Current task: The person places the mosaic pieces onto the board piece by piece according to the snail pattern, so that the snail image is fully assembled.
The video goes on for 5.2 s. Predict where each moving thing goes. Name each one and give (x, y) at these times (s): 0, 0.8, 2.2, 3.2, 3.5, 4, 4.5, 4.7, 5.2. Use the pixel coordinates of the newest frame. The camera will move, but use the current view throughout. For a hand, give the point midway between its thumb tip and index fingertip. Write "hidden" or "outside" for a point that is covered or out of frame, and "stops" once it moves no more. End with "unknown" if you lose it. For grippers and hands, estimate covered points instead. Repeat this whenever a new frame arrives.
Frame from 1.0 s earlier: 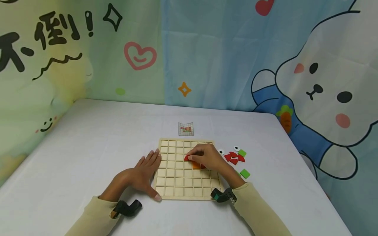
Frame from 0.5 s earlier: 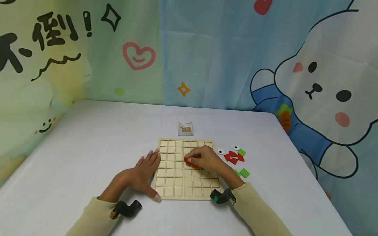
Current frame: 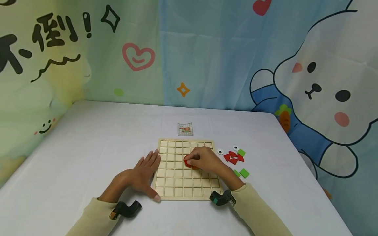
green square mosaic piece: (237, 173) (237, 173) hidden (235, 175) (234, 175) (230, 172) (219, 170) (212, 169) (201, 171)
right hand: (191, 160) (190, 164) (216, 167) (236, 173) (234, 173) (231, 170) (220, 168) (214, 168) (203, 169)

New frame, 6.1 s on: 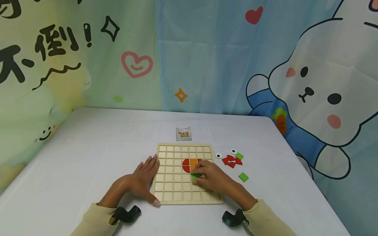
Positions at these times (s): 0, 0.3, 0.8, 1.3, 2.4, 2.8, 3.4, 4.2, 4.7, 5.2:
red quarter-circle mosaic piece: (239, 161) (239, 161) (239, 161) hidden (238, 160) (239, 160) (234, 159) (213, 171) (205, 176) (203, 178)
right hand: (196, 176) (197, 176) (203, 171) (224, 164) (240, 159) (240, 160) (236, 156) (217, 168) (208, 172) (205, 174)

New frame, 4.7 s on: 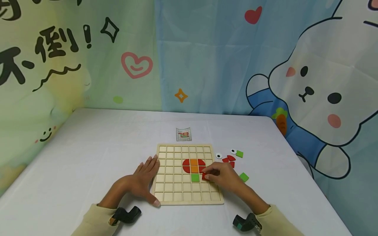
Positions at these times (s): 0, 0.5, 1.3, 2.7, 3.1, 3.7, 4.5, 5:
green square mosaic piece: (244, 177) (244, 177) (244, 177) (243, 177) (243, 176) (234, 173) (212, 174) (201, 175)
right hand: (208, 173) (206, 175) (210, 169) (247, 175) (243, 176) (235, 171) (213, 172) (202, 174)

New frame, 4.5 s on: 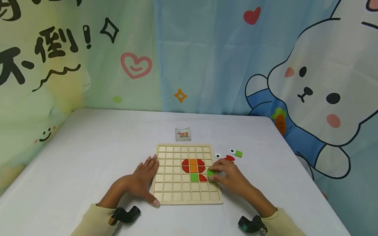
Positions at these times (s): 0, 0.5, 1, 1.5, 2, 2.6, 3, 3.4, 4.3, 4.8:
green square mosaic piece: (211, 174) (200, 175) (189, 177) (186, 178) stops
right hand: (212, 172) (202, 174) (191, 176) (188, 177) (188, 176) (192, 171) (206, 167) (220, 166) (234, 163) (233, 162)

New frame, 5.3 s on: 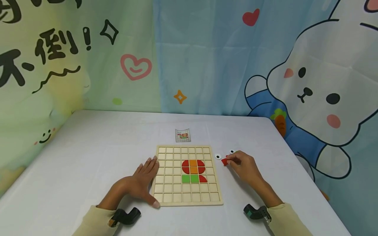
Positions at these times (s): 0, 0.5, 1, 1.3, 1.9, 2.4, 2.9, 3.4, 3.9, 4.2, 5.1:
red quarter-circle mosaic piece: (226, 163) (220, 165) (206, 167) (200, 165) (186, 170) (176, 177) stops
right hand: (230, 159) (225, 160) (211, 161) (203, 160) (188, 166) (179, 172) (180, 173) (180, 177) (184, 171) (192, 167) (225, 152)

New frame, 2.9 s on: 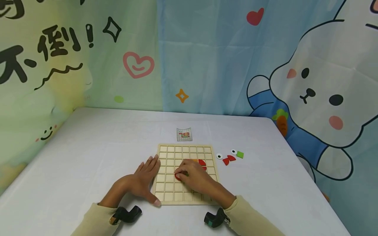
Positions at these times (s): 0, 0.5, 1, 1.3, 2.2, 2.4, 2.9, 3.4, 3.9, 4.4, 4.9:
green square mosaic piece: (240, 155) (240, 155) (240, 155) (240, 155) (240, 155) (240, 155) (241, 155) (239, 154) (231, 153) (213, 156) (192, 165)
right hand: (181, 173) (182, 176) (185, 171) (193, 167) (227, 152) (236, 150) (243, 152) (241, 152) (233, 150) (214, 155) (193, 163)

